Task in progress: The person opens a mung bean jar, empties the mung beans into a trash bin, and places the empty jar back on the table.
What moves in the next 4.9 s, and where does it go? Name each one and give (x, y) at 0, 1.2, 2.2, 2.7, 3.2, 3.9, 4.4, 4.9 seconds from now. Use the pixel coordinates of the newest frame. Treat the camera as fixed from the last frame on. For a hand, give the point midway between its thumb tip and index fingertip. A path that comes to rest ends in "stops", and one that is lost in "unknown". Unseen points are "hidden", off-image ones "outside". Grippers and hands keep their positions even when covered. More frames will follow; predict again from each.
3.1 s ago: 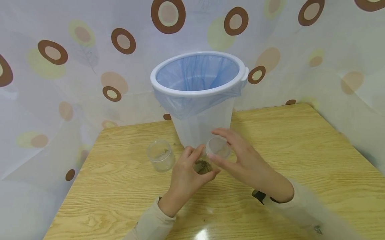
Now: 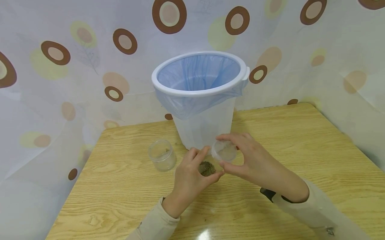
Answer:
small translucent jar lid: (224, 151) (236, 138) (243, 131) (246, 133) (246, 136) (245, 143) stops
right hand: (223, 150) (231, 134) (242, 130) (245, 131) (245, 135) (244, 143) stops

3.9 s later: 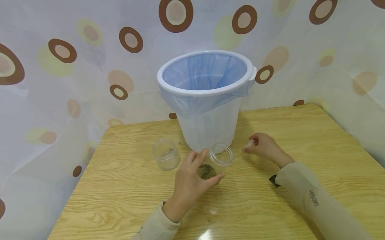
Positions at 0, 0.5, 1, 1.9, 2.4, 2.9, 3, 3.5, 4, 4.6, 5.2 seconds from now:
clear jar of mung beans: (211, 168) (211, 168) (212, 169) (210, 169) (210, 169) (211, 169) (211, 169) (207, 168) (201, 164) (194, 159) (194, 158)
left hand: (221, 163) (220, 163) (221, 163) (219, 164) (218, 164) (220, 164) (220, 164) (217, 162) (212, 159) (206, 153) (205, 152)
right hand: (248, 144) (248, 144) (250, 144) (251, 146) (250, 147) (251, 148) (250, 149) (250, 149) (250, 146) (251, 140) (254, 120)

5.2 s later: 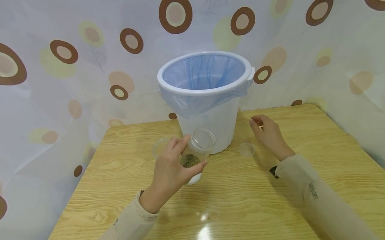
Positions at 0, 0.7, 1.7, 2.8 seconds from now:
clear jar of mung beans: (194, 156) (183, 145) (180, 136) (149, 89)
left hand: (205, 150) (194, 139) (190, 131) (160, 83)
right hand: (253, 119) (260, 85) (250, 64) (251, 64)

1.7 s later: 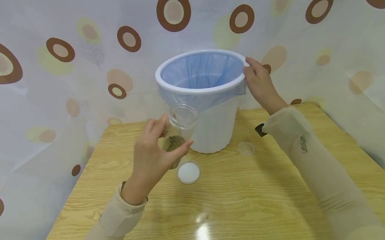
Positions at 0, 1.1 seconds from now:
clear jar of mung beans: (178, 135) (146, 88)
left hand: (188, 130) (158, 82)

